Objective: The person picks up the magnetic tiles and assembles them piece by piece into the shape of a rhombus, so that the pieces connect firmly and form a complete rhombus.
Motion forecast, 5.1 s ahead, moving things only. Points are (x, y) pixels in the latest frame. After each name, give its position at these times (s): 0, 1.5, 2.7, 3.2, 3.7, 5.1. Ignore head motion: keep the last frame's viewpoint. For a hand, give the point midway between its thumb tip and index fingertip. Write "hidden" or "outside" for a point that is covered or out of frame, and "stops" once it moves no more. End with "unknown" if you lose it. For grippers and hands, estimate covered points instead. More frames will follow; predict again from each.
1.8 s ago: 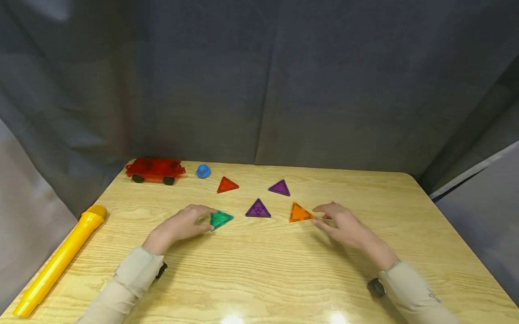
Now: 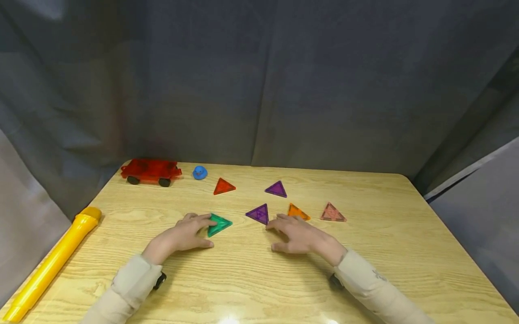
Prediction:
green triangular magnetic tile: (218, 224) (226, 236) (230, 236) (234, 238) (240, 242) (237, 245)
purple triangular magnetic tile: (259, 214) (263, 229) (270, 237) (268, 234) (260, 237) (255, 246)
left hand: (225, 231) (232, 228) (237, 231) (240, 231) (247, 234) (246, 239)
right hand: (276, 235) (273, 227) (275, 238) (274, 231) (267, 234) (266, 241)

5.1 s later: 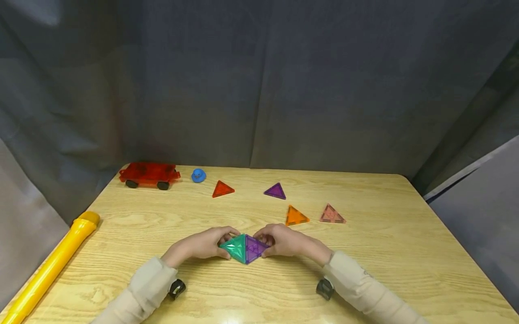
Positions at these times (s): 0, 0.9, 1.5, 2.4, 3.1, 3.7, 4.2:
right hand: (265, 244) (261, 249) (261, 248) (245, 211) (238, 200) (235, 198) (237, 201)

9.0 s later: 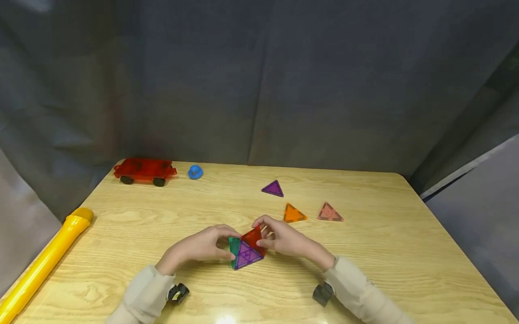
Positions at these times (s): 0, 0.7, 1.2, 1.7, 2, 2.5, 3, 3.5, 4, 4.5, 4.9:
green triangular magnetic tile: (234, 248) (237, 250) (240, 248) (240, 247) (237, 246) (238, 245) (229, 234) (222, 225) stops
purple triangular magnetic tile: (247, 256) (247, 256) (247, 256) (249, 252) (247, 250) (248, 247) (238, 235) (231, 225) stops
red triangular magnetic tile: (254, 239) (252, 240) (251, 241) (253, 237) (245, 236) (245, 233) (235, 223) (229, 214) stops
orange triangular magnetic tile: (293, 213) (293, 213) (293, 213) (293, 213) (293, 213) (293, 213) (293, 213) (292, 213) (291, 215) (280, 225) (272, 232)
left hand: (248, 243) (251, 243) (254, 243) (253, 242) (254, 240) (253, 239) (242, 229) (235, 219) stops
right hand: (263, 234) (255, 239) (255, 240) (257, 236) (259, 235) (278, 223) (299, 219) (299, 220) (298, 222) (289, 233) (281, 242)

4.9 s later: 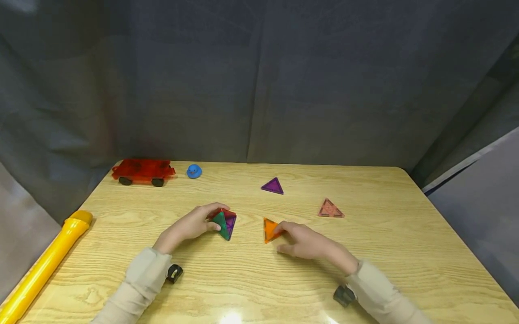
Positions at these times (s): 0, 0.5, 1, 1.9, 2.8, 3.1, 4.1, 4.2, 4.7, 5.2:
orange triangular magnetic tile: (272, 230) (261, 241) stops
purple triangular magnetic tile: (272, 186) (272, 186) (272, 186) (272, 186) (275, 199) (279, 209) (283, 216) (283, 216) (283, 215) (288, 216)
left hand: (234, 216) (234, 217) (234, 204) (268, 251) (268, 254) (268, 254) (267, 236) stops
right hand: (282, 240) (273, 250) (281, 228) (285, 199) (290, 211) (296, 220) (292, 211) stops

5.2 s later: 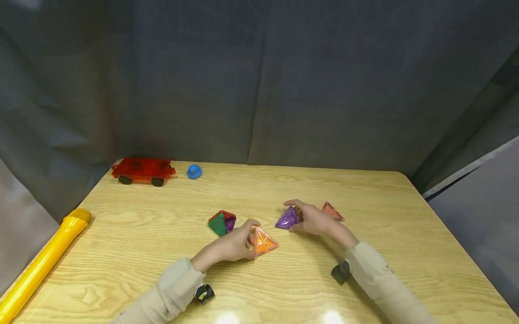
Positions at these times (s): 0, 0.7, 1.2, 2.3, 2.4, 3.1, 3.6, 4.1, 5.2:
purple triangular magnetic tile: (288, 219) (286, 226) (278, 234) (279, 235) (278, 235) (279, 238) (278, 240) stops
right hand: (294, 215) (297, 224) (289, 233) (286, 234) (286, 234) (289, 237) (285, 238) (285, 241) (289, 234)

